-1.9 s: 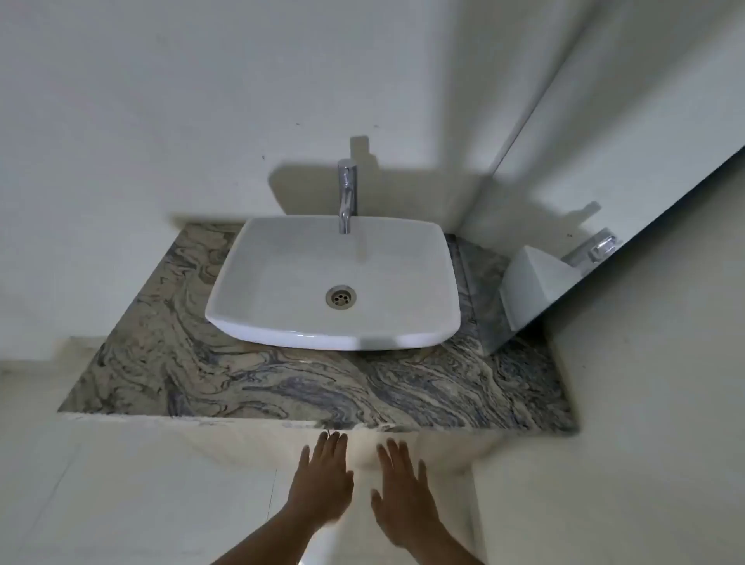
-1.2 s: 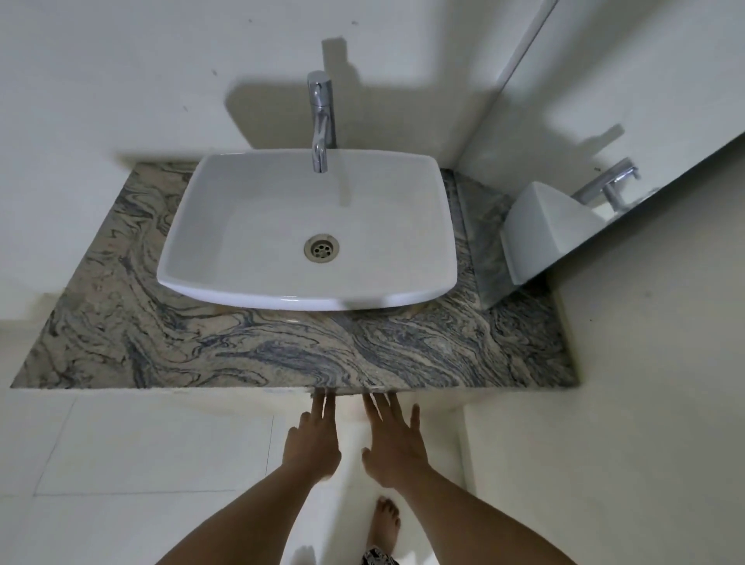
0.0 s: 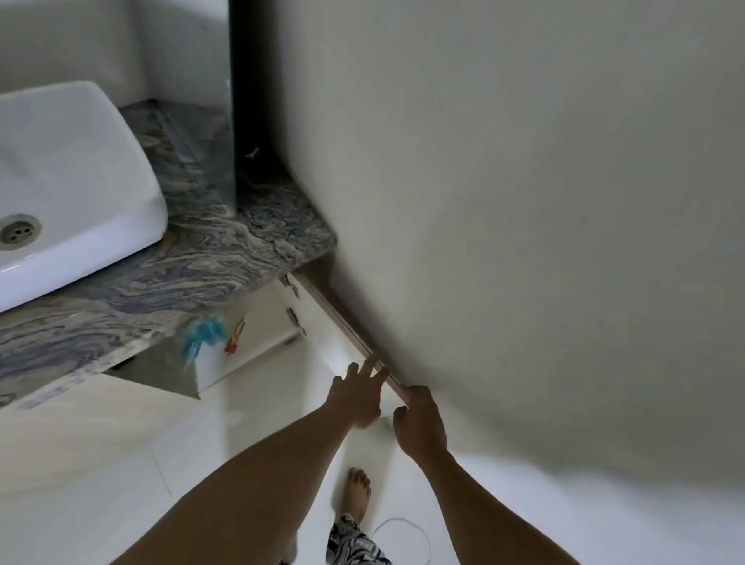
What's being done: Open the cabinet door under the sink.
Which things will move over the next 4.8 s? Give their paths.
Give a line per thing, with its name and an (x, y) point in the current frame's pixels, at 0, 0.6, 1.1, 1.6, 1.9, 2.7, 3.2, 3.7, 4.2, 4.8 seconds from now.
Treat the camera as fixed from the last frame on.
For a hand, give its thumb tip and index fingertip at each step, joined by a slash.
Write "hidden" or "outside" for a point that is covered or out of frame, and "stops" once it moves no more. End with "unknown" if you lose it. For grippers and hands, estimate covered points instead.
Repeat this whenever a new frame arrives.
cream cabinet door: (340, 338) (362, 336) stops
cream cabinet door: (82, 431) (82, 431) (82, 431) (114, 424) (98, 435) (3, 527) outside outside (110, 494) (110, 494)
left hand: (368, 397)/(387, 361) (252, 406)/(234, 369) (15, 473)/outside (13, 472)/outside outside outside outside outside outside (229, 481)/(212, 466)
right hand: (406, 411)/(404, 389) (311, 367)/(300, 347) (73, 434)/(66, 390) (51, 448)/(57, 391) (55, 451)/(55, 425) outside outside outside (134, 504)/(141, 464) (269, 452)/(270, 428)

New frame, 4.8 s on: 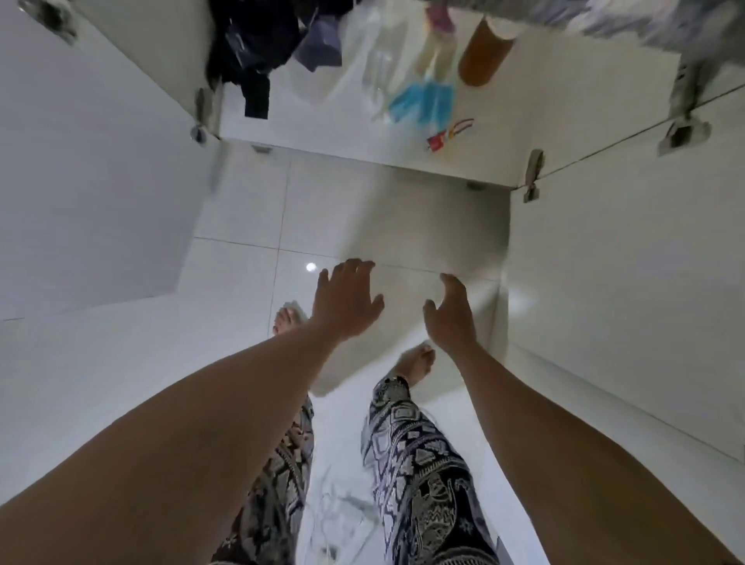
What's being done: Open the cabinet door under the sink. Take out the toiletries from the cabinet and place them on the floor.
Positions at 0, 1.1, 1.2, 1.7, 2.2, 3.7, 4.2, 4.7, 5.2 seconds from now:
small blue pump bottle: (406, 102) (402, 116) (396, 119) (391, 198) (430, 221) stops
wide blue pump bottle: (436, 105) (429, 110) (424, 120) (424, 202) (458, 237) stops
red and white toothpaste tube: (448, 135) (448, 135) (448, 135) (448, 135) (448, 135) (442, 144) (441, 146) (400, 199) (392, 229)
yellow toothbrush: (449, 128) (449, 128) (449, 128) (449, 128) (449, 128) (444, 132) (443, 129) (425, 196) (406, 224)
left hand: (380, 294)/(369, 261) (397, 122)/(387, 107) (394, 124)/(386, 104) (397, 194)/(397, 170) (433, 216)/(439, 198) (438, 152)/(438, 132) (436, 151)/(430, 129) (393, 215)/(395, 212) (394, 240)/(390, 235)
right hand: (431, 301)/(444, 276) (420, 115)/(445, 101) (415, 124)/(437, 107) (416, 192)/(431, 178) (450, 230)/(467, 221) (452, 140)/(460, 135) (442, 142)/(460, 133) (416, 209)/(414, 211) (405, 240)/(406, 237)

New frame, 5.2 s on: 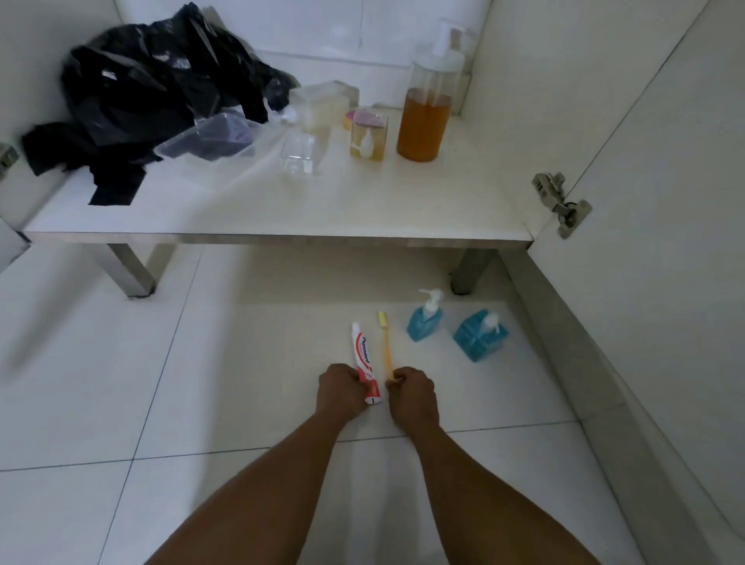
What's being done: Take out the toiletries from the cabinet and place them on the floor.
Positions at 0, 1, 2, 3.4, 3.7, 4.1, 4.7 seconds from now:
yellow toothbrush: (387, 347) (385, 330) stops
small clear pump bottle: (300, 155) (300, 155) (308, 156) (432, 360) (433, 362) (426, 364) (426, 364)
small yellow pump bottle: (368, 136) (368, 136) (361, 156) (456, 369) stops
left hand: (372, 384)/(363, 380) (293, 155)/(278, 142) (313, 166)/(278, 131) (436, 384)/(432, 317) (440, 385)/(434, 325) (435, 306)/(416, 268) (337, 209)/(320, 193)
right hand: (391, 379)/(392, 377) (315, 178)/(326, 156) (362, 168)/(371, 155) (459, 351)/(470, 345) (455, 354)/(467, 351) (453, 284)/(461, 284) (374, 204)/(381, 196)

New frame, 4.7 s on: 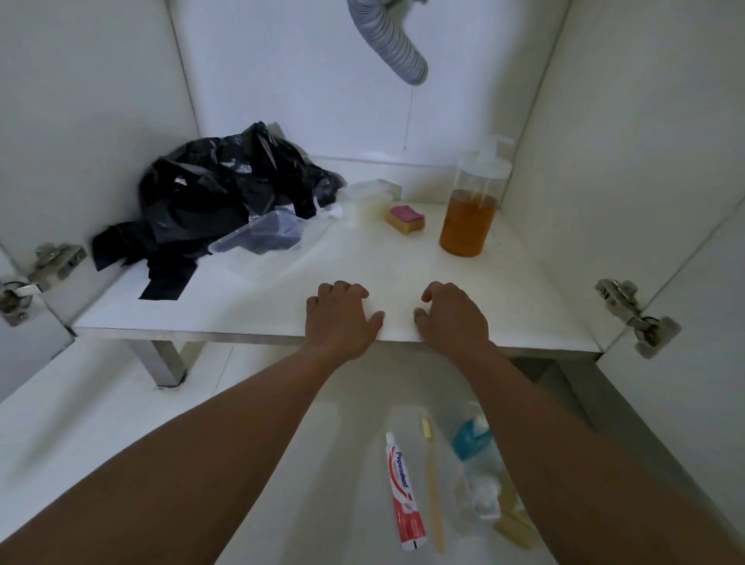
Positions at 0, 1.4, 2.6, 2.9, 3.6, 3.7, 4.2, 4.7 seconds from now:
cream soap pump bottle: (367, 202) (376, 213) (455, 514) (397, 446) (358, 409) (360, 410) (359, 402) (359, 402)
pink and yellow sponge: (404, 219) (402, 229) (507, 474) (453, 421) (401, 411) (400, 415) (409, 422) (409, 422)
left hand: (381, 307)/(363, 289) (354, 207)/(350, 205) (489, 456)/(458, 444) (440, 401)/(409, 394) (381, 377)/(366, 389) (383, 375)/(364, 384) (372, 347)/(352, 352) (448, 284)/(429, 260)
right hand: (419, 303)/(427, 294) (408, 241)/(411, 226) (487, 500)/(516, 486) (446, 448)/(465, 431) (398, 423)/(413, 417) (396, 426)/(411, 419) (433, 368)/(436, 356) (457, 280)/(484, 272)

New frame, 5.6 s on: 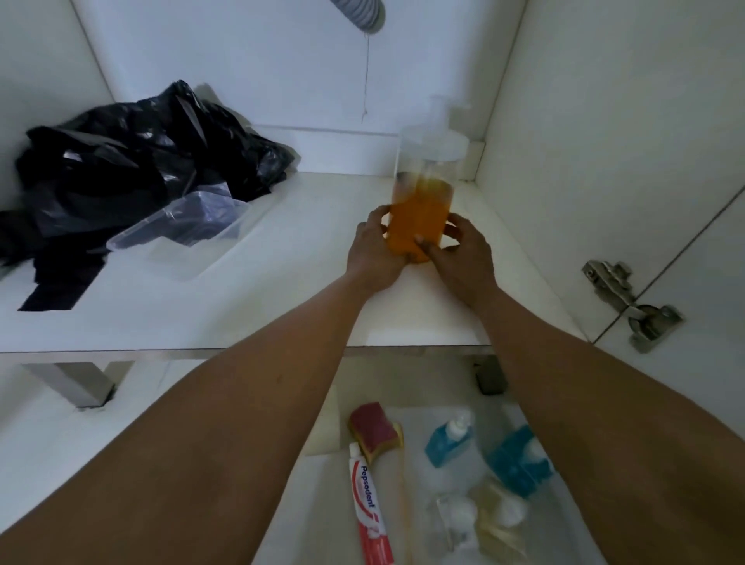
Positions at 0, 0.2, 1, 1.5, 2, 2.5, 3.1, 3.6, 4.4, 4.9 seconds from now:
large amber soap dispenser: (424, 196) (419, 224) (326, 474) (316, 488) stops
clear plastic storage box: (186, 230) (186, 230) (186, 230) (186, 230) (186, 230) (186, 230) (196, 253) (437, 253) outside outside
left hand: (426, 254)/(387, 208) (415, 281)/(377, 235) (333, 529)/(293, 445) (321, 541)/(287, 474) (251, 446)/(261, 411) (141, 261)/(126, 254) (161, 271)/(153, 282) (366, 286)/(368, 242) outside/(399, 558) outside/(368, 547)
right hand: (414, 234)/(443, 213) (404, 266)/(439, 236) (299, 540)/(350, 454) (294, 564)/(330, 489) (358, 402)/(348, 395) (214, 311)/(217, 275) (219, 263)/(245, 231) (527, 271)/(506, 282) outside outside

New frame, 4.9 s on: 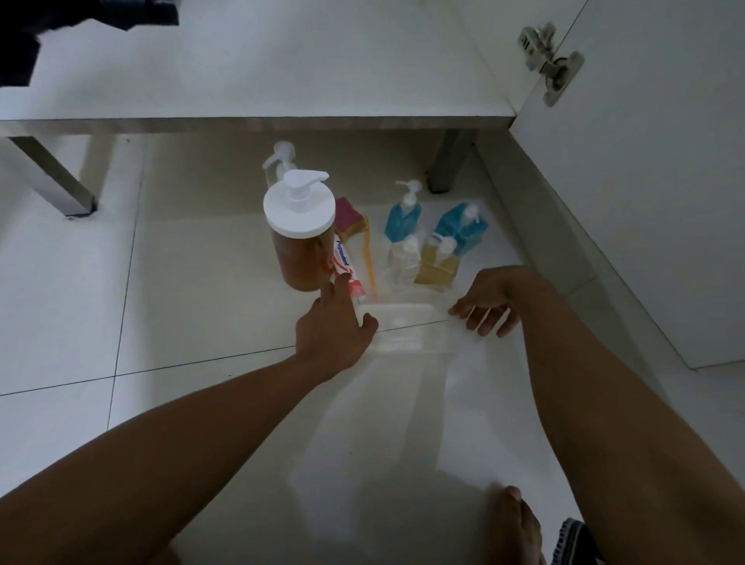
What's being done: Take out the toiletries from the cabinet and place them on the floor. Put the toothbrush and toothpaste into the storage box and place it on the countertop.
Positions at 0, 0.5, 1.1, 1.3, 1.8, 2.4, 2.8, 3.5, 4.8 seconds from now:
clear plastic storage box: (413, 326) (402, 307) (402, 307) (402, 307) (402, 307) (402, 307) (402, 307) (402, 307) (380, 339)
black plastic bag: (58, 21) (58, 21) outside outside outside (29, 223) (94, 315) (98, 336) (98, 336)
left hand: (369, 312)/(347, 273) outside outside outside (35, 81)/(13, 90) (110, 364)/(114, 369) (117, 364)/outside (272, 262)/(233, 221) (350, 323)/(343, 313)
right hand: (450, 316)/(465, 323) (319, 34)/(331, 42) outside outside outside (146, 285)/(144, 290) (141, 337)/(160, 293) (291, 288)/(295, 285) (358, 279)/(365, 272)

